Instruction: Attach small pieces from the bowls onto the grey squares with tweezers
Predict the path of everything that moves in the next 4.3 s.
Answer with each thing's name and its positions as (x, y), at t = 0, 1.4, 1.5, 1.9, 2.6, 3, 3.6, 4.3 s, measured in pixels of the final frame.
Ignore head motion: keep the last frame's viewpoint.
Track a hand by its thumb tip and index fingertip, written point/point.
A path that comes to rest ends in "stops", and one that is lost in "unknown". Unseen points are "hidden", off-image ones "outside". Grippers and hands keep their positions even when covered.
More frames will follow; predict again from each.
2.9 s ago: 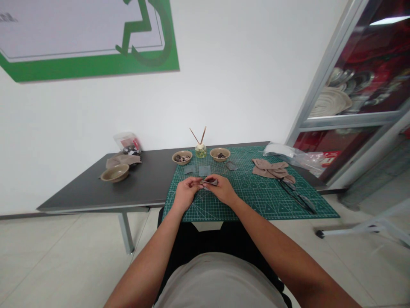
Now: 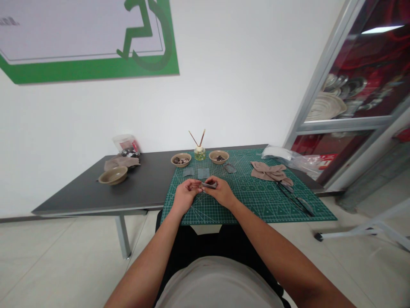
grey fabric square: (209, 185) (209, 185) (209, 185) (210, 183) (210, 185) (213, 182) (210, 182) (200, 183)
right hand: (203, 189)/(205, 186) (203, 189)/(205, 186) (204, 188)/(205, 185) (204, 187)/(206, 184) (203, 188)/(205, 185) (207, 183)/(208, 180) (210, 182)/(205, 180) (204, 189)/(196, 181)

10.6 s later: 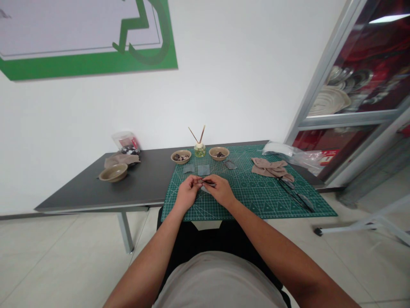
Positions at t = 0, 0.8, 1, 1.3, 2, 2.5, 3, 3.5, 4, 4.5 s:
grey fabric square: (206, 183) (212, 180) (210, 182) (206, 183) (213, 185) stops
left hand: (201, 184)/(201, 181) (199, 181)/(197, 176) (200, 180)/(196, 176) (206, 185)/(205, 183) (210, 189)/(213, 190) (212, 189)/(214, 186) stops
right hand: (204, 184)/(202, 182) (210, 177)/(212, 172) (209, 181)/(211, 171) (208, 187)/(204, 180) (217, 189)/(214, 186) stops

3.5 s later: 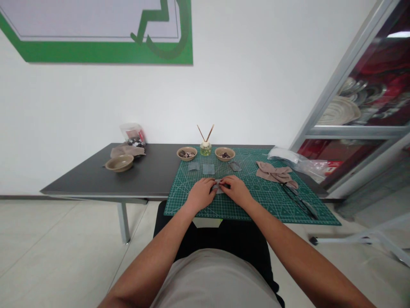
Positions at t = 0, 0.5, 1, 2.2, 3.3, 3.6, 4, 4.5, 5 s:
grey fabric square: (218, 187) (216, 186) (218, 186) (216, 185) (217, 186) (217, 186) (220, 184) (223, 177) (225, 174)
left hand: (217, 188)/(218, 184) (216, 189)/(218, 184) (216, 189)/(218, 184) (216, 189)/(217, 182) (216, 190)/(218, 182) (216, 189)/(220, 181) (216, 188)/(216, 186) (204, 178)/(204, 176) (208, 179)/(206, 177)
right hand: (221, 186)/(219, 187) (219, 185)/(217, 187) (220, 186)/(217, 188) (220, 186)/(217, 188) (221, 186)/(219, 188) (220, 187)/(219, 187) (220, 189)/(223, 180) (224, 178)/(227, 176) (224, 176)/(222, 174)

